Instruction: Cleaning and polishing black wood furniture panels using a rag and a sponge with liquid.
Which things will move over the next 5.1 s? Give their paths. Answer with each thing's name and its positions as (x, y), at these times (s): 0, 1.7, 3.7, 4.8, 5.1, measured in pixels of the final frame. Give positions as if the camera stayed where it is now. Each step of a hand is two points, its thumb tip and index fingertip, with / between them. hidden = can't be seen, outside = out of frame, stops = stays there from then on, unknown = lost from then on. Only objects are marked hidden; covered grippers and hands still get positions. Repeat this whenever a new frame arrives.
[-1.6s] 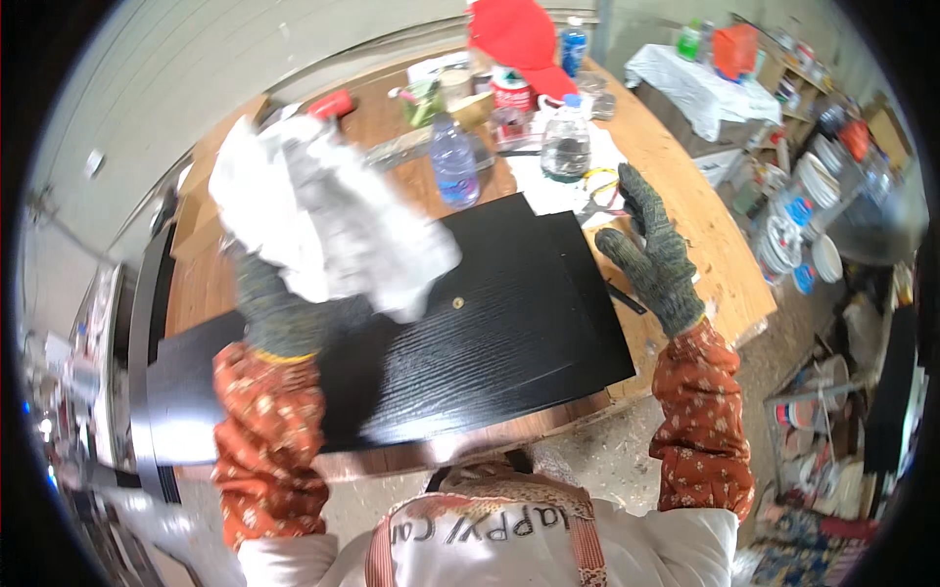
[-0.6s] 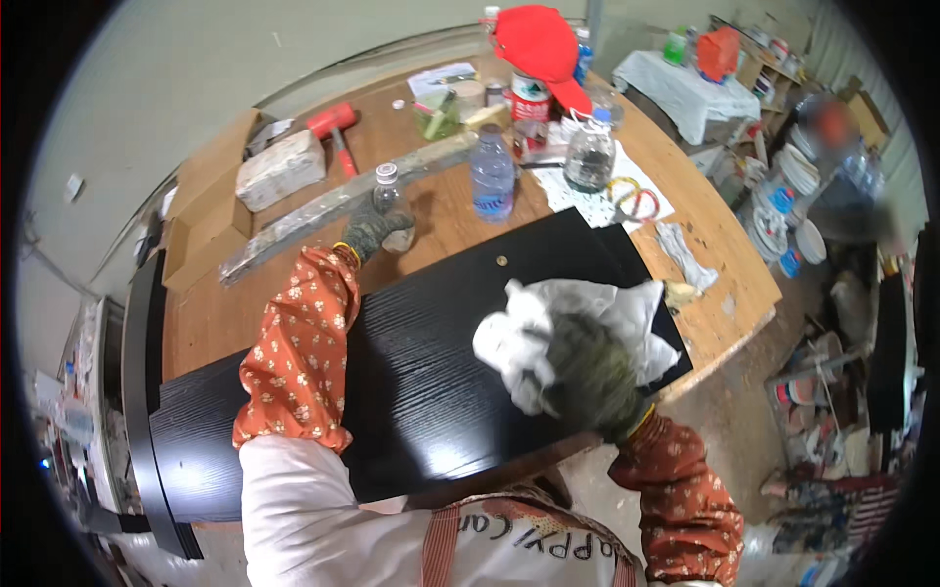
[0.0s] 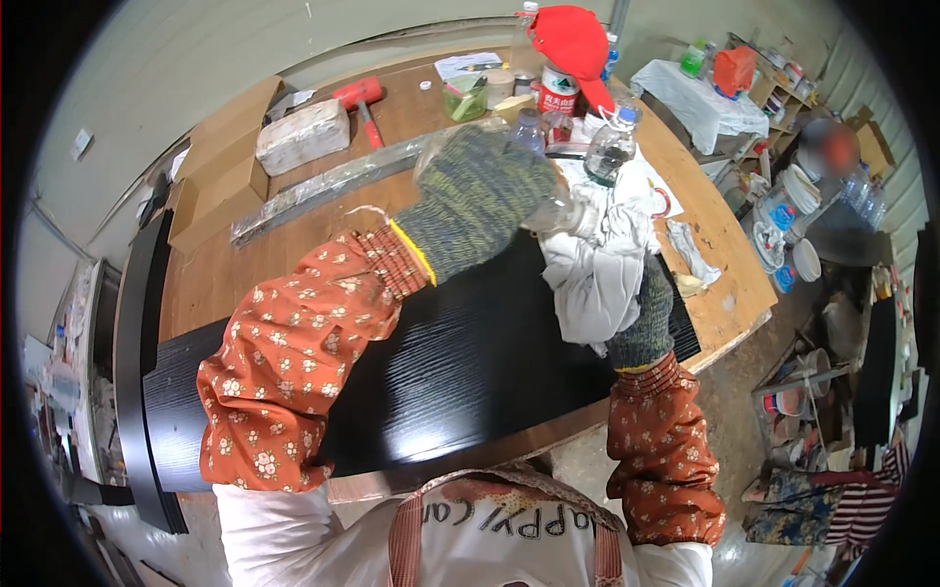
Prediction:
large white rag: (599, 264) (554, 313) (744, 300) (598, 214) (681, 328)
small clear bottle with white cap: (529, 198) (390, 203) (422, 180) stops
left hand: (513, 205)/(528, 167) (410, 223)/(374, 192) (417, 202)/(403, 201) (476, 235)/(450, 231) (465, 232)/(434, 227)
right hand: (615, 249)/(584, 228) (560, 277)/(531, 277) (738, 303)/(741, 284) (585, 216)/(581, 198) (671, 364)/(668, 335)

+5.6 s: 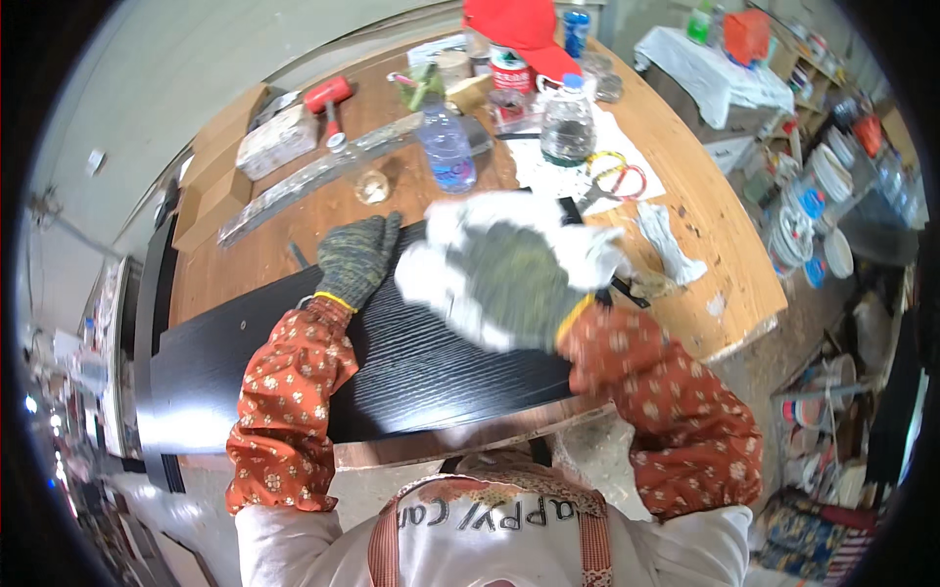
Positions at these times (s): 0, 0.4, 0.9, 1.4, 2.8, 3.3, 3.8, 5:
large white rag: (496, 264) (520, 191) (256, 343) (225, 325) (201, 339) (227, 374) (301, 374) (548, 283)
left hand: (396, 232)/(377, 235) (232, 328)/(218, 319) (212, 400)/(197, 385) (189, 431)/(181, 423) (219, 432)/(211, 414) (196, 348)/(185, 322) (204, 338)/(198, 318) (358, 237)/(353, 210)
right hand: (466, 289)/(462, 257) (519, 182)/(524, 153) (255, 368)/(246, 341) (215, 317)/(219, 315) (218, 354)/(198, 340) (217, 404)/(218, 385) (299, 393)/(295, 364) (518, 313)/(534, 289)

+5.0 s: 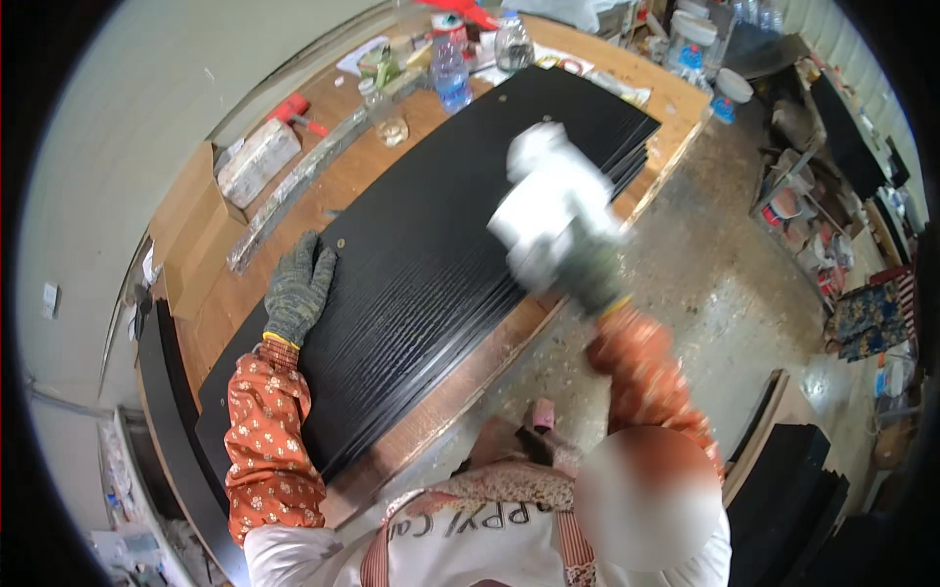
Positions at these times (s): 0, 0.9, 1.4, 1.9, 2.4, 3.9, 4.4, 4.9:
large white rag: (546, 203) (548, 201) (540, 146) (515, 138) (467, 135) (233, 432) (480, 120) (723, 61)
black wood panel with brass inserts: (419, 264) (419, 264) (419, 264) (419, 264) (419, 264) (419, 264) (419, 264) (512, 303)
left hand: (330, 257)/(314, 237) (321, 271)/(307, 246) (357, 244)/(343, 210) (432, 197)/(406, 171) (452, 333)/(400, 310) (452, 427)/(405, 426) (486, 365)/(472, 313) (545, 428)/(537, 361)
right hand: (531, 249)/(536, 215) (550, 211)/(557, 170) (516, 173)/(523, 152) (505, 184)/(479, 163) (481, 158)/(462, 143) (229, 488)/(231, 454) (479, 157)/(449, 133) (716, 49)/(712, 37)

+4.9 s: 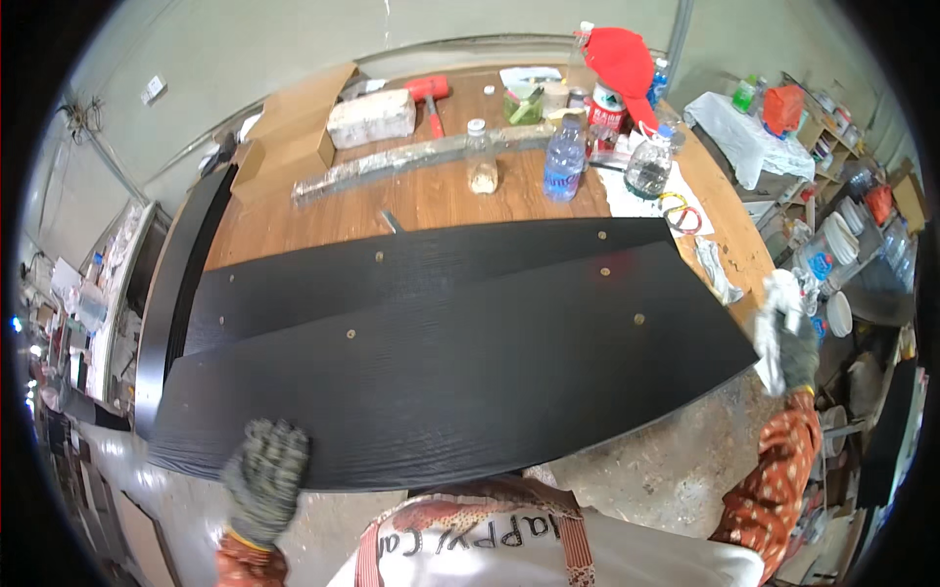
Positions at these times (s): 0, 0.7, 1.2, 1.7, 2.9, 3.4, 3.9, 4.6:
large white rag: (775, 326) (753, 471) (403, 296) (568, 269) (524, 239) (581, 236) (429, 231) (400, 246)
black wood panel with brass inserts: (426, 374) (455, 268) (469, 315) stops
yellowish sponge: (711, 293) (711, 293) (711, 293) (711, 293) (694, 233) stops
thin black blade: hidden hidden hidden hidden (694, 294) (700, 336) (712, 348) (604, 273)
left hand: (277, 462)/(292, 433) (352, 206)/(339, 209) (375, 241)/(375, 230) (382, 240)/(384, 225) (543, 265)/(539, 228) (601, 268)/(611, 226) (470, 234)/(463, 211) (439, 262)/(437, 223)
right hand: (778, 308)/(789, 291) (755, 473)/(761, 467) (414, 324)/(420, 309) (541, 276)/(544, 243) (707, 247)/(713, 222) (707, 363)/(700, 333) (717, 370)/(717, 352) (641, 296)/(642, 298)

